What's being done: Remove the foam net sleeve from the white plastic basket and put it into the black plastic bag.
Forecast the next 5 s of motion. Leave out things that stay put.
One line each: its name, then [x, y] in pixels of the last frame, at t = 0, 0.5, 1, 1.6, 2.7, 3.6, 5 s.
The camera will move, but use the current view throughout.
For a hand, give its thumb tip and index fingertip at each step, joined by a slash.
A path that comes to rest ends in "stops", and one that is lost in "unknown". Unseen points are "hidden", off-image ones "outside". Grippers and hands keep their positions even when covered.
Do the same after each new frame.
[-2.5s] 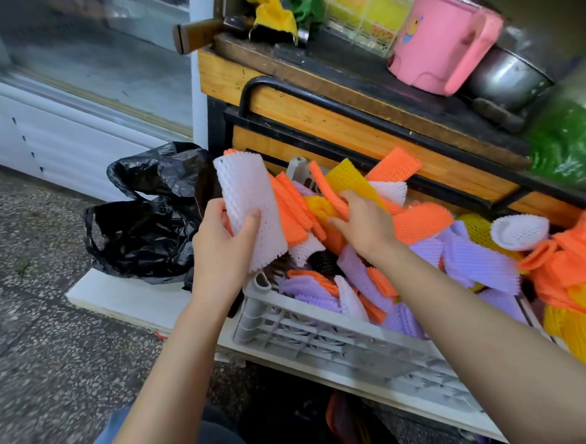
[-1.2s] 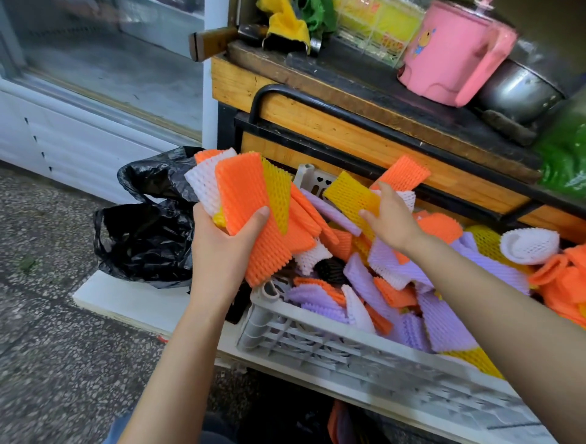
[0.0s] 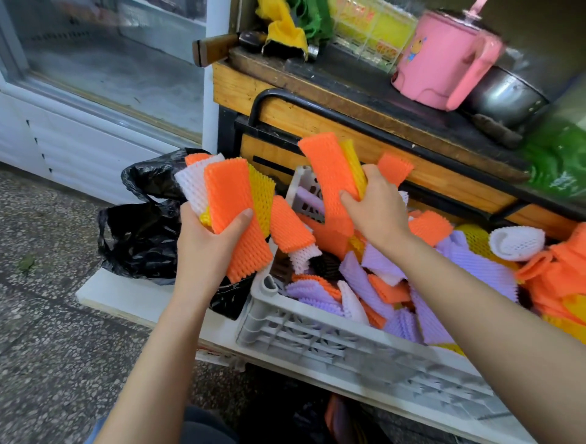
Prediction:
bunch of orange, yellow and white foam net sleeves: [231, 211] [401, 244] outside outside outside outside outside
bunch of purple, orange and white foam net sleeves: [462, 261] [462, 261] [462, 261] [462, 261] [462, 261] [462, 261] [447, 253]
black plastic bag: [311, 417] [311, 417] [311, 417] [311, 417] outside outside outside
left hand: [254, 208]/[219, 197] [389, 267]/[333, 224] outside/[540, 400] outside/[383, 437] outside outside [441, 244]/[431, 245]
right hand: [343, 189]/[356, 178] [407, 257]/[429, 226] outside outside outside outside [460, 278]/[466, 267]

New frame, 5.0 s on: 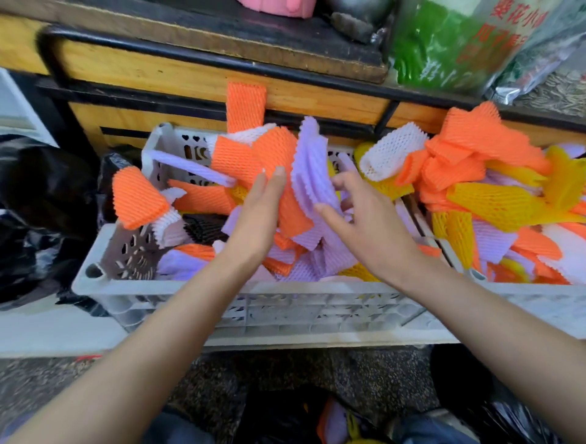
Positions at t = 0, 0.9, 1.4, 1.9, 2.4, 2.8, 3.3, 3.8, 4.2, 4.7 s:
bunch of purple, orange and white foam net sleeves: [302, 179] [241, 166] [161, 181] [165, 186] [211, 180] [249, 223] [432, 269] outside outside outside
black plastic bag: [311, 419] [311, 419] [311, 419] [311, 419] [311, 419] [311, 419] [311, 419] [311, 419] outside outside
left hand: [288, 170]/[292, 174] [187, 196]/[200, 191] [167, 188]/[150, 179] [167, 193]/[149, 195] [220, 200]/[195, 167] [266, 254]/[229, 228] [431, 331]/[401, 283] outside outside [286, 431]/[299, 432]
right hand: [317, 201]/[326, 187] [252, 175]/[266, 163] [258, 200]/[278, 163] [274, 203]/[287, 191] [223, 191]/[242, 165] [314, 184]/[312, 183] [449, 367]/[455, 277] outside outside outside/[357, 433]

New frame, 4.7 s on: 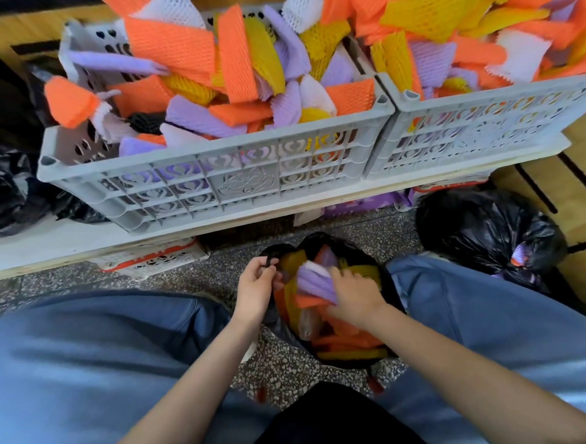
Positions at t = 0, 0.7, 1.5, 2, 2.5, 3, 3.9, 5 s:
bunch of purple, orange and white foam net sleeves: [316, 286] [309, 281] [314, 267] stops
bunch of yellow, orange and purple foam net sleeves: [243, 57] [243, 57] [243, 57] [231, 64] [183, 59] [132, 43] [355, 235] [277, 292]
black plastic bag: [331, 300] [320, 307] [282, 266] [282, 266] [282, 266] [282, 266] [316, 312] [300, 310]
left hand: [269, 267]/[277, 264] [266, 269]/[272, 264] [182, 108]/[170, 90] [182, 81]/[174, 73] [133, 29]/[157, 46] [174, 70]/[149, 56] [292, 281]/[281, 268] [248, 269]/[252, 273]
right hand: [325, 299]/[333, 264] [327, 289]/[316, 258] [268, 81]/[282, 56] [255, 76]/[267, 76] [208, 70]/[213, 44] [185, 90]/[178, 68] [363, 249]/[369, 232] [286, 282]/[294, 258]

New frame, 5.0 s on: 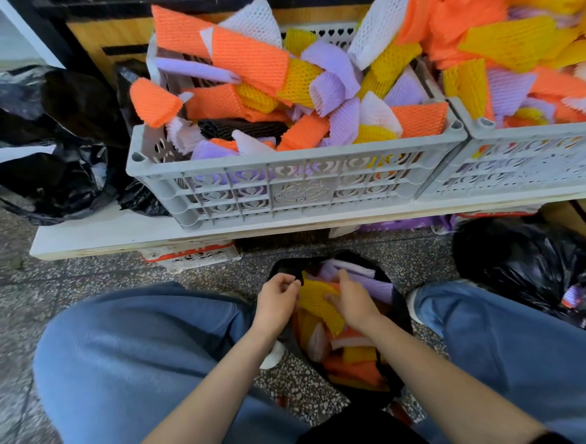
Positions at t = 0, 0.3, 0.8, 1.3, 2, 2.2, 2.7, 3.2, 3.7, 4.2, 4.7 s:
bunch of yellow, orange and purple foam net sleeves: [320, 304] [315, 317] [300, 314] stops
bunch of white, orange and purple foam net sleeves: [161, 108] [161, 108] [161, 108] [158, 105] [204, 78] [206, 94] [133, 78] [113, 90] [92, 88] [177, 73] [309, 87]
black plastic bag: [341, 325] [338, 323] [317, 281] stops
left hand: [295, 278]/[300, 283] [290, 283]/[291, 284] [247, 182]/[254, 173] [183, 127]/[161, 92] [170, 20]/[171, 23] [151, 17]/[162, 30] [133, 72]/[107, 52] [105, 85]/[80, 70] [90, 87]/[63, 75] [190, 78]/[152, 38] [316, 81]/[279, 18]
right hand: [326, 295]/[334, 271] [331, 308]/[329, 291] [316, 194]/[309, 182] [237, 151]/[238, 145] [209, 57]/[199, 20] [196, 52]/[205, 49] [182, 19]/[186, 8] [218, 162]/[215, 145] [243, 110]/[243, 106] [212, 47]/[213, 32] [319, 74]/outside

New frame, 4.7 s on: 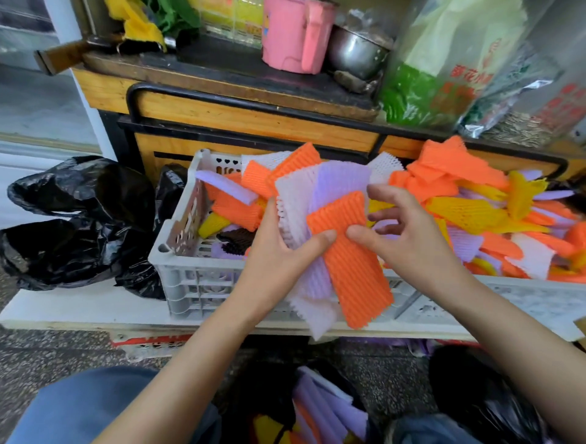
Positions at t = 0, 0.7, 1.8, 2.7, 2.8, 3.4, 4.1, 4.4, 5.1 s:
bunch of white, orange and purple foam net sleeves: [328, 238] [372, 385] [307, 419] [309, 425] [313, 426] [342, 420] stops
black plastic bag: [298, 405] [298, 405] outside outside outside [299, 443] [333, 441] [326, 419] [326, 419]
left hand: [334, 236]/[313, 192] [365, 377]/[356, 347] [270, 388]/[275, 389] [294, 407]/[297, 392] [293, 406]/[297, 390] [288, 416]/[288, 401] [299, 423]/[297, 413] [339, 378]/[340, 364] [350, 254]/[338, 234]
right hand: [335, 229]/[363, 187] [372, 392]/[374, 354] [304, 409]/[320, 373] [308, 435]/[306, 384] [322, 429]/[325, 384] outside [408, 432]/[413, 432] [415, 396]/[417, 371] [379, 248]/[391, 237]

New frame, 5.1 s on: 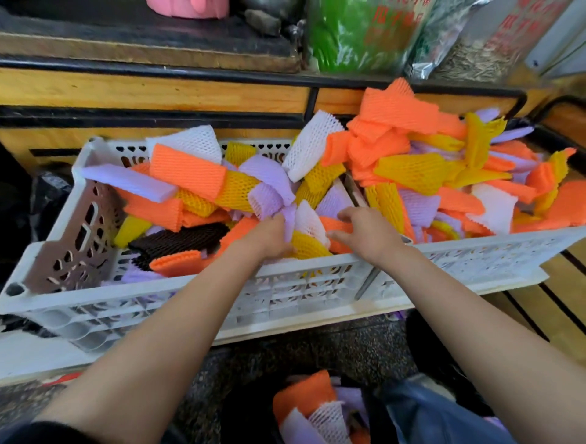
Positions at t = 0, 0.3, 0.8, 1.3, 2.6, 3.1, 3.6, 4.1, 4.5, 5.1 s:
bunch of purple, yellow, white and orange foam net sleeves: [309, 231] [298, 225] [289, 183] [138, 180] [92, 233] [323, 250] [407, 366] [358, 428] [360, 426] outside
black plastic bag: [307, 410] [307, 410] [307, 410] [307, 410] [307, 410] [307, 410] [307, 410] [307, 410] outside [318, 439]
left hand: [295, 240]/[281, 218] [264, 226]/[264, 207] [244, 228]/[238, 204] [160, 191]/[157, 187] [136, 239]/[105, 227] [286, 264]/[300, 244] outside/[401, 409] outside/[286, 432] outside/[253, 422] [266, 420]/[271, 423]
right hand: [324, 229]/[340, 213] [313, 239]/[330, 219] [314, 187]/[329, 163] [168, 210]/[160, 185] [155, 253]/[160, 231] [305, 368]/[343, 256] [379, 399]/[400, 358] outside/[377, 430] outside/[386, 421] outside/[322, 404]

